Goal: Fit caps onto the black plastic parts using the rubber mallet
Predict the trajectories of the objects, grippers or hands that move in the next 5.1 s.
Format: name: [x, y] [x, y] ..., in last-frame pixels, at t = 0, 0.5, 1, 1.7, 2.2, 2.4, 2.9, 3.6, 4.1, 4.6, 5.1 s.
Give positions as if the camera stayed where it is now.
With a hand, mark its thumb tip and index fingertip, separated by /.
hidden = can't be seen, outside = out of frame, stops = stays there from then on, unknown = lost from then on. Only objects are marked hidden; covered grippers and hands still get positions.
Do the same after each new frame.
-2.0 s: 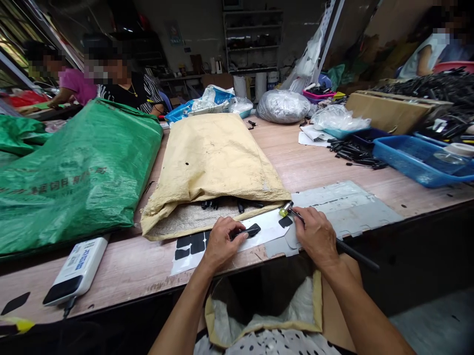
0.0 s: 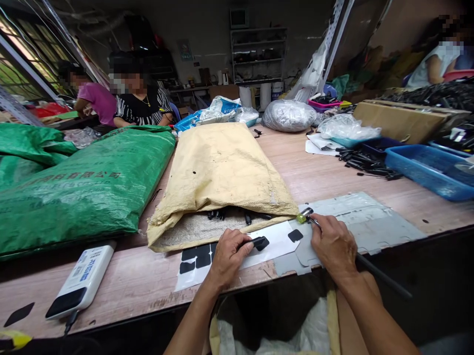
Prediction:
rubber mallet with black handle: [353, 253] [350, 251] [353, 252] [353, 255] [353, 251] [353, 252] [353, 252] [354, 253] [358, 254] [323, 281] [321, 281]
black plastic pen-shaped part: [250, 243] [255, 249] [268, 268] hidden hidden hidden hidden hidden hidden hidden hidden
left hand: [252, 243]/[255, 245] [255, 248]/[256, 251] [267, 272]/[271, 273] [286, 331]/[286, 317] [244, 200]/[247, 189] [247, 189]/[248, 173] [252, 200]/[248, 196] [263, 250]/[264, 238] [259, 253]/[258, 248] stops
right hand: [317, 226]/[312, 217] [260, 254]/[259, 248] [310, 221]/[313, 211] [310, 221]/[313, 211] [310, 221]/[313, 210] [311, 221]/[314, 210] [310, 221]/[313, 210] [310, 222]/[313, 210] [323, 225]/[320, 221] [288, 249]/[277, 240] [283, 251]/[271, 241]

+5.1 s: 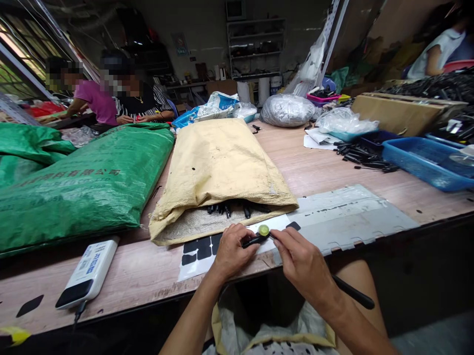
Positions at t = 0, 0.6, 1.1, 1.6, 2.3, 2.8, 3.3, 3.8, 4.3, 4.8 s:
rubber mallet with black handle: [315, 266] [355, 247] [350, 245] stops
black plastic pen-shaped part: [253, 240] [253, 238] [255, 239] [256, 242] [258, 240] [259, 242] [259, 242] [260, 244] [262, 245] hidden
left hand: [257, 245]/[256, 241] [257, 241]/[256, 239] [257, 241]/[257, 240] [253, 243]/[255, 244] [252, 241]/[256, 241] [254, 243]/[257, 244] [254, 239]/[256, 246] [254, 239]/[254, 250] [255, 239]/[251, 253] [244, 229]/[249, 229]
right hand: [280, 241]/[269, 232] [317, 218]/[312, 212] [263, 245]/[264, 236] [258, 245]/[263, 246] [258, 251]/[266, 246] [260, 248]/[267, 249] [259, 249]/[270, 246] [258, 249]/[268, 247] [258, 247]/[268, 251] [271, 309]/[275, 305]

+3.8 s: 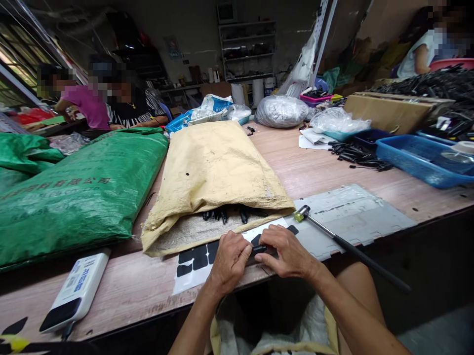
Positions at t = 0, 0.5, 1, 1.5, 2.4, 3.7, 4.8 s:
rubber mallet with black handle: [350, 248] [350, 248] [350, 248] [350, 248] [323, 279] [345, 249] [342, 245]
black plastic pen-shaped part: hidden hidden hidden hidden [248, 247] [248, 246] [290, 325]
left hand: [252, 245]/[252, 257] [253, 245]/[249, 261] [241, 236]/[246, 236] [233, 223]/[246, 214] [252, 250]/[252, 245] [251, 248]/[252, 244] [287, 331]/[292, 322]
right hand: [257, 256]/[267, 253] [257, 254]/[267, 257] [272, 319]/[276, 314] [290, 270]/[287, 275] [296, 254]/[291, 240] [322, 227]/[315, 214] [315, 221]/[311, 212]

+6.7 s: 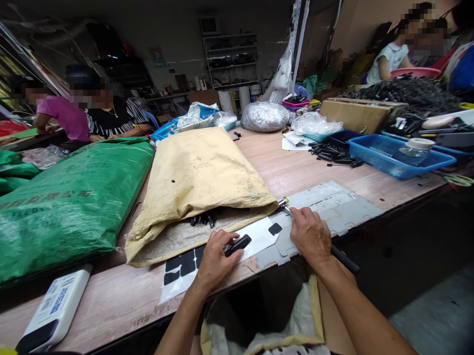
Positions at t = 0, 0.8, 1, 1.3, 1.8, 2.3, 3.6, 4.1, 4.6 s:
rubber mallet with black handle: [320, 237] [280, 273] [281, 271] [285, 274] [327, 236] [325, 237] [322, 234] stops
black plastic pen-shaped part: [237, 246] [236, 247] [237, 246] [237, 247] [234, 240] [237, 243] [240, 250] [243, 250] [245, 252]
left hand: [239, 249]/[241, 238] [240, 249]/[239, 248] [239, 250]/[240, 246] [238, 250]/[240, 245] [231, 240]/[238, 242] [236, 244]/[240, 245] [236, 244]/[240, 253] [237, 249]/[241, 253] [239, 246]/[239, 258]
right hand: [296, 218]/[292, 210] [258, 255]/[246, 240] [262, 250]/[250, 238] [265, 251]/[254, 240] [305, 215]/[298, 206] [301, 214]/[298, 206] [240, 257]/[246, 256] stops

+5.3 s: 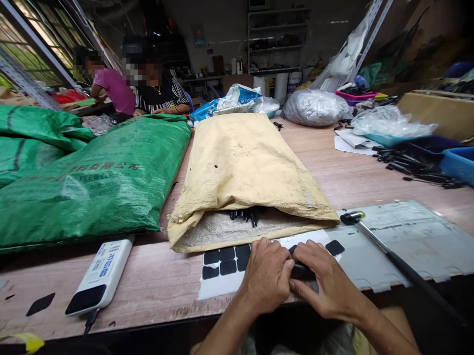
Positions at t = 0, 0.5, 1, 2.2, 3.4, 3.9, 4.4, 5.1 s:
large yellow woven sack of black parts: [244, 179] [244, 179] [244, 179] [244, 179] [244, 179] [244, 179] [246, 175] [257, 180]
open yellow sack with white lining: [311, 341] [311, 341] [311, 341] [314, 348] outside [314, 346] [314, 346] hidden
left hand: [292, 262]/[288, 271] [292, 257]/[289, 268] [299, 259]/[289, 270] [267, 351]/outside outside [242, 253]/[237, 249] [205, 154]/[208, 161] [227, 186]/[228, 197]
right hand: [291, 279]/[297, 273] [294, 273]/[297, 270] [292, 267]/[297, 268] [367, 349]/outside outside outside/[365, 338] [288, 166]/[279, 166] [282, 115]/[271, 98]

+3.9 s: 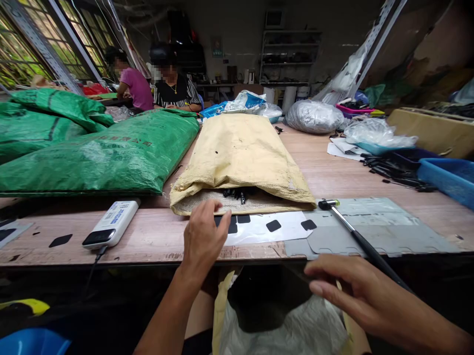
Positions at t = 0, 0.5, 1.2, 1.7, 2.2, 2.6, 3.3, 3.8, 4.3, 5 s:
large yellow woven sack of black parts: [241, 163] [240, 159] [250, 165] [244, 174] [240, 168] [233, 158] [233, 161] [236, 174] [236, 172] [246, 142]
left hand: [227, 212]/[224, 210] [208, 137]/[210, 144] [224, 168]/[224, 177] [225, 167]/[224, 179] [225, 168]/[226, 178] [224, 169]/[227, 177] [222, 170]/[226, 177] [223, 170]/[225, 174] [232, 166]/[223, 159] [247, 164]/[227, 146]
right hand: [320, 287]/[314, 278] [275, 154]/[269, 155] [270, 106]/[263, 94] [233, 126]/[244, 123] [241, 107]/[246, 112] [237, 88]/[242, 102] [237, 101]/[246, 109] [238, 114]/[243, 118] [232, 123]/[235, 126] [296, 52]/[275, 56]

